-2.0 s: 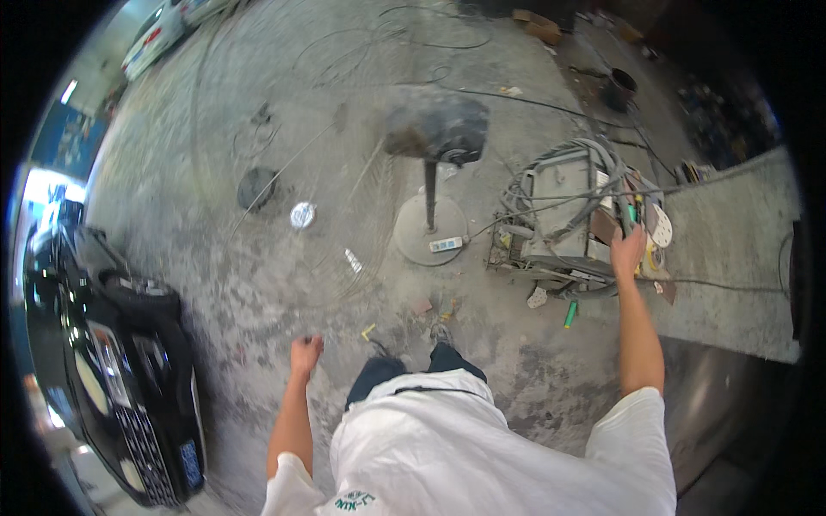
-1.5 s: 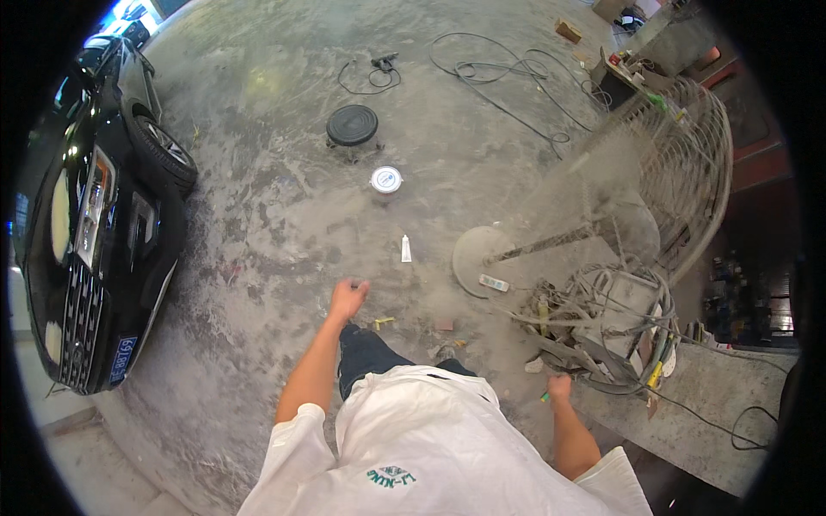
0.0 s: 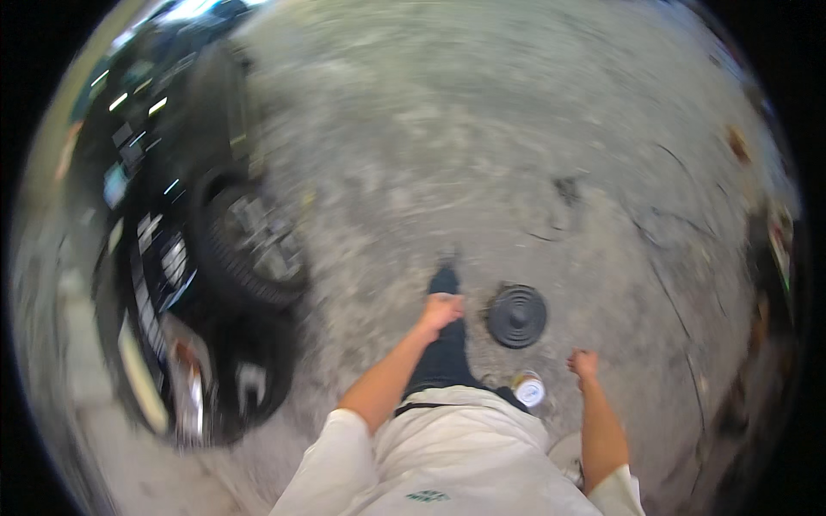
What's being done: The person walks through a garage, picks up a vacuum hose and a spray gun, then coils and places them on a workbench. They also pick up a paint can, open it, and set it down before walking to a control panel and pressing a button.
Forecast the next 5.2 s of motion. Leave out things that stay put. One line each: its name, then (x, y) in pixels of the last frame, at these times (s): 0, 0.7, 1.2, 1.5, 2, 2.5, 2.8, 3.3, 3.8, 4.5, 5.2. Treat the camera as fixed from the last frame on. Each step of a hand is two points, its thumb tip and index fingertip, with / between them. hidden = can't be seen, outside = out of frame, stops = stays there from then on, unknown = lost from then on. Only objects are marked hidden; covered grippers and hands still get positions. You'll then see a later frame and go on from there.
gray corded heat gun: (565, 190) (565, 190) (543, 164) (528, 129) (467, 29) (606, 85) (680, 125) (676, 67) (707, 63) hidden hidden
left hand: (462, 298)/(461, 303) (503, 172)/(499, 178) (541, 171)/(538, 177) (511, 128)/(511, 132) (458, 38)/(457, 39) (602, 99)/(594, 94) (671, 131)/(664, 128) (672, 74)/(668, 70) (710, 74)/(706, 69) unknown
right hand: (574, 349)/(570, 355) (534, 212)/(539, 218) (528, 183)/(542, 179) (524, 167)/(529, 168) (578, 216)/(578, 224) (597, 105)/(598, 109) (678, 130)/(680, 137) (719, 232)/(720, 241) (738, 136)/(740, 146) (759, 116)/(762, 122) (762, 191)/(760, 191)

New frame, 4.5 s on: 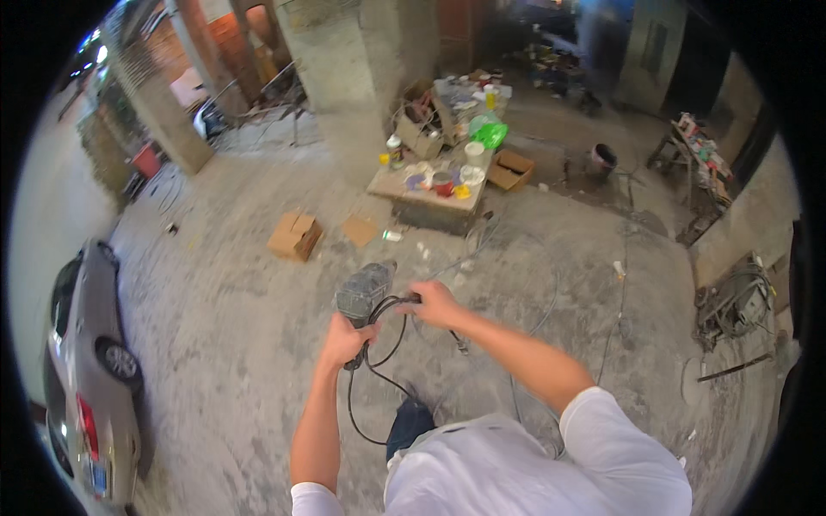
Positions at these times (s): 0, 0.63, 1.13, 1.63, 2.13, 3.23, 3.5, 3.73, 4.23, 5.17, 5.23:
gray corded heat gun: (361, 294) (388, 162) (429, 171) (424, 182) (418, 181) hidden hidden hidden hidden hidden hidden
left hand: (379, 335)/(376, 331) (384, 177)/(377, 170) (420, 185)/(419, 177) (419, 198)/(416, 189) (391, 205)/(387, 198) (512, 474)/(515, 465) outside outside (555, 480)/(550, 472) (674, 504)/(670, 499) (674, 504)/(670, 499)
right hand: (404, 321)/(412, 306) (493, 270)/(491, 274) (437, 241)/(435, 246) (419, 179)/(421, 184) (410, 311)/(407, 322) outside outside outside outside outside outside

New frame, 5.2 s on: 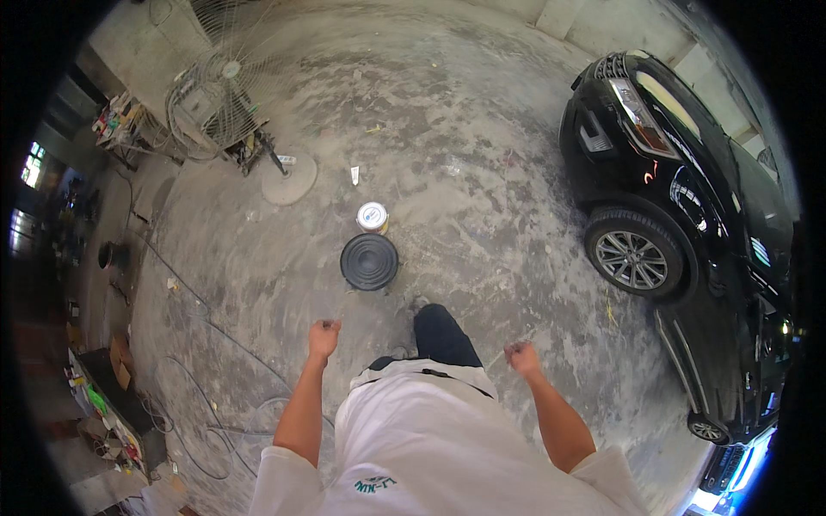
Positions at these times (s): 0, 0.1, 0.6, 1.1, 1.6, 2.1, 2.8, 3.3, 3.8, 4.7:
left hand: (339, 324)/(333, 325) (342, 320)/(336, 323) (358, 286)/(349, 291) (346, 259)/(340, 267) (328, 285)/(324, 296) (307, 200)/(307, 207) (320, 207)/(325, 215) (261, 166)/(269, 150) (346, 376)/(345, 362) (104, 379)/(105, 363)
right hand: (508, 351)/(510, 355) (509, 349)/(513, 354) (541, 306)/(541, 314) (532, 291)/(533, 299) (500, 209)/(502, 215) (435, 132)/(444, 135) (415, 109)/(423, 110) (299, 63)/(295, 91) (383, 134)/(383, 134) (85, 353)/(82, 353)

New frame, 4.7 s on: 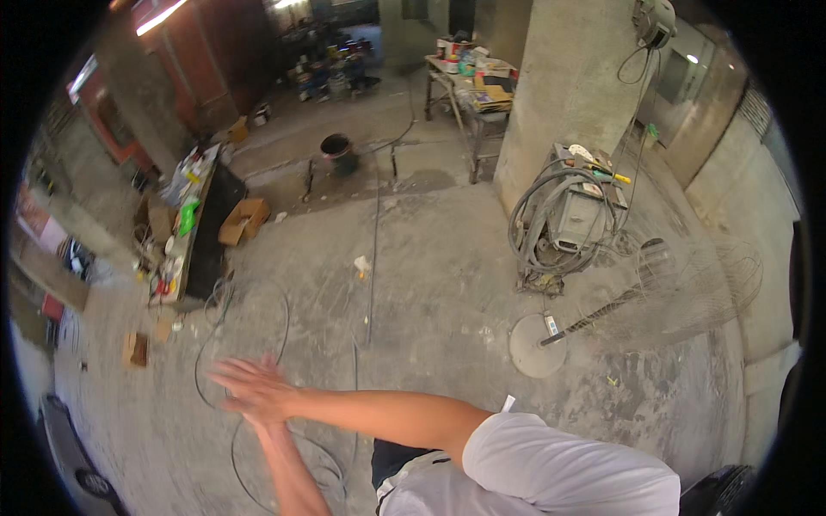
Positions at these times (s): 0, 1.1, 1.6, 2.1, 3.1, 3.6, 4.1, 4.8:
left hand: (228, 392)/(244, 365) (331, 151)/(329, 161) (351, 115)/(349, 120) (355, 68)/(352, 71) (340, 49)/(341, 52) (350, 54)/(351, 56) (359, 59)/(357, 60) (358, 58)/(358, 59)
right hand: (240, 394)/(228, 364) (468, 197)/(468, 202) (441, 125)/(444, 127) (423, 107)/(426, 108) (386, 46)/(387, 47) (377, 43)/(380, 45) (366, 49)/(368, 50) (360, 56)/(358, 57)

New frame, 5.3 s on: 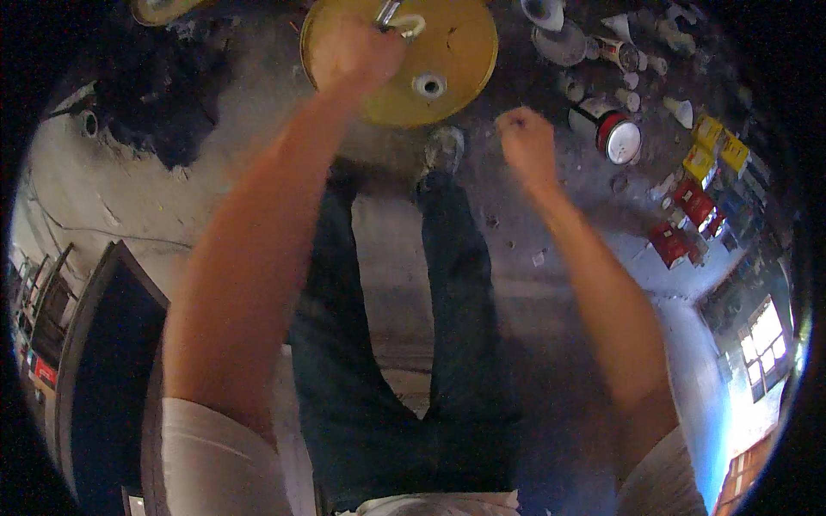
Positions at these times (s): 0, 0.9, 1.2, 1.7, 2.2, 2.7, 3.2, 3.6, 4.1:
large blue can with yellow lid: (400, 52) (386, 71) (282, 139) (117, 277) (63, 208) (81, 178) (88, 167) stops
small red cap: hidden hidden hidden hidden (130, 237) (118, 233) (114, 221) (109, 226) (105, 229)
small paintbrush with metal ferrule: (387, 13) (324, 93) (253, 137) hidden hidden (46, 166) (60, 142) (61, 137) (64, 133)
left hand: (390, 36)/(370, 53) (364, 73)/(382, 75) (270, 142)/(290, 163) (43, 352)/(46, 344) (26, 241)/(25, 232) (50, 177)/(52, 172) (63, 152)/(66, 148) (65, 145)/(67, 145) (66, 142)/(69, 140)
right hand: (505, 119)/(505, 122) (534, 189)/(533, 191) (491, 146)/(486, 148) (221, 170)/(229, 186) (130, 196)/(136, 218) (121, 208)/(126, 224) (119, 196)/(123, 213) (114, 200)/(118, 218) (111, 203)/(115, 220)

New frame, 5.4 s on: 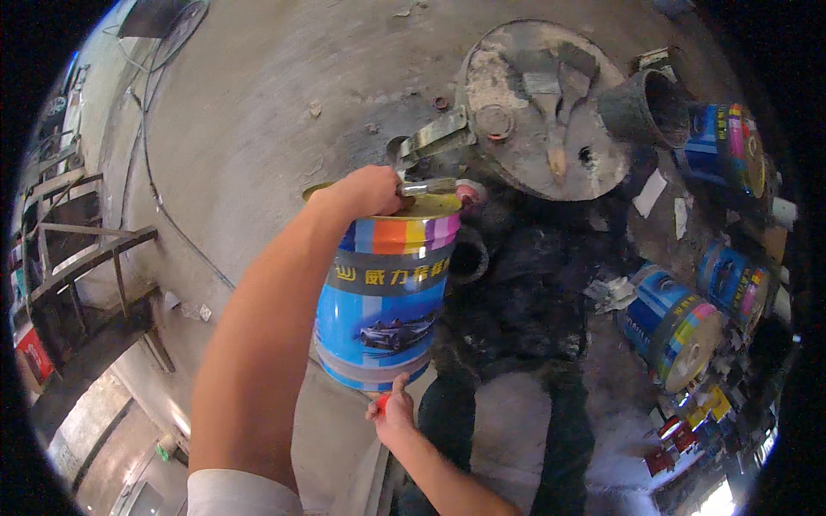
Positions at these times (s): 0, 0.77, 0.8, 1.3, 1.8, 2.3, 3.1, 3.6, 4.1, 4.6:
large blue can with yellow lid: (383, 289) (379, 292) (379, 292) (381, 295) (389, 310) (560, 448) (647, 455) (664, 418) (674, 421) (674, 421)
small paintbrush with metal ferrule: (421, 188) (418, 188) (418, 188) (415, 193) (343, 293) outside (635, 462) (646, 435) (665, 427) (659, 420)
left hand: (396, 206)/(390, 199) (402, 209)/(386, 203) (402, 209)/(386, 203) (400, 209)/(383, 204) (343, 316)/(330, 311) outside (634, 466)/(636, 459) (652, 430)/(651, 427) (656, 437)/(662, 431) (651, 432)/(651, 426)
right hand: (407, 373)/(380, 385) (405, 376)/(381, 383) (405, 376)/(382, 384) (409, 376)/(385, 385) (457, 364)/(431, 377) (561, 380)/(539, 389) (611, 468)/(609, 467) (670, 441)/(663, 440) (676, 409)/(680, 409) (677, 405)/(677, 408)

